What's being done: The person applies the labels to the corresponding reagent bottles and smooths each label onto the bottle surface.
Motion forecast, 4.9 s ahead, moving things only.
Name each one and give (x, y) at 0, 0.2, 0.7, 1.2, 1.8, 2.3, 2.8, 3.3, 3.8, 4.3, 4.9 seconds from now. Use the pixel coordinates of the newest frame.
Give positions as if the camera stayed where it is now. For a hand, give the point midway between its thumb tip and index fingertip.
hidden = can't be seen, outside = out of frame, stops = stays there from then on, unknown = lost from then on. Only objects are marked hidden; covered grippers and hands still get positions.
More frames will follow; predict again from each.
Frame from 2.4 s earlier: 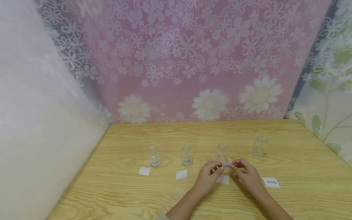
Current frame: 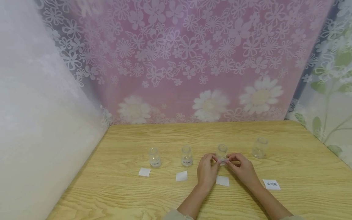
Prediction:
left hand: (223, 161) (223, 161) (223, 161) (221, 156) (220, 156) (221, 155) (221, 156) (219, 157) (221, 151) (256, 145) (261, 147)
right hand: (230, 161) (229, 160) (229, 161) (228, 158) (230, 158) (231, 157) (231, 159) (230, 159) (242, 151) (277, 142) (270, 145)

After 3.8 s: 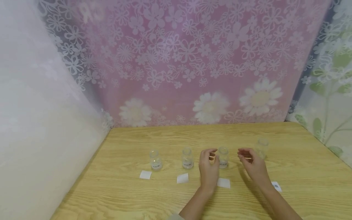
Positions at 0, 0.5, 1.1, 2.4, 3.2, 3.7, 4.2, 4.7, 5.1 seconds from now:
small clear glass bottle: (262, 148) (262, 148) (260, 149) (260, 156) stops
white printed label: (277, 186) (277, 186) (277, 186) (277, 186) (268, 183) (265, 180) (266, 178) (268, 174) (268, 172)
left hand: (221, 152) (255, 146) (261, 148) (260, 160) (269, 182) (265, 179) (266, 178) (267, 171) (263, 167)
right hand: (242, 152) (277, 144) (270, 147) (274, 158) (273, 181) (271, 178) (270, 177) (274, 171) (273, 168)

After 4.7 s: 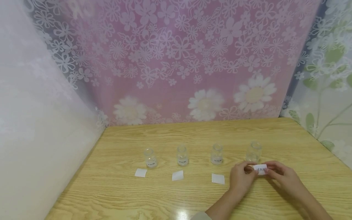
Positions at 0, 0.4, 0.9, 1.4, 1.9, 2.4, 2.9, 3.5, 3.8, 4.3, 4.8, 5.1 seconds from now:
white printed label: (261, 169) (261, 168) (262, 168) (262, 169) (259, 167) (261, 167) (263, 165) (268, 162) (273, 160) (273, 161) (272, 161) (269, 162)
white label backing paper: hidden hidden hidden hidden hidden hidden (258, 165) (257, 163) (265, 173) (262, 182) stops
left hand: (261, 167) (257, 163) (259, 165) (261, 167) (261, 166) (259, 165) (256, 164) (253, 164) (259, 170) (256, 176) (254, 174) (259, 167)
right hand: (267, 167) (266, 164) (267, 162) (268, 164) (262, 166) (266, 166) (271, 164) (276, 162) (281, 160) (281, 160) (281, 160) (277, 162)

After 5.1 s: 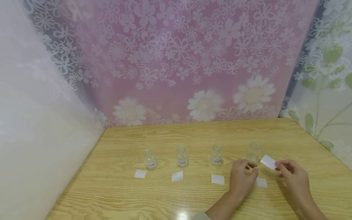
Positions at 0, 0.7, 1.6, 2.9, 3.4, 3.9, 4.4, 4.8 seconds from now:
white printed label: (268, 162) (260, 166) (260, 164) (258, 160) stops
left hand: (259, 168) (263, 165) (259, 161) (257, 159) stops
right hand: (276, 162) (265, 164) (269, 164) (264, 161) (264, 160) (263, 158) stops

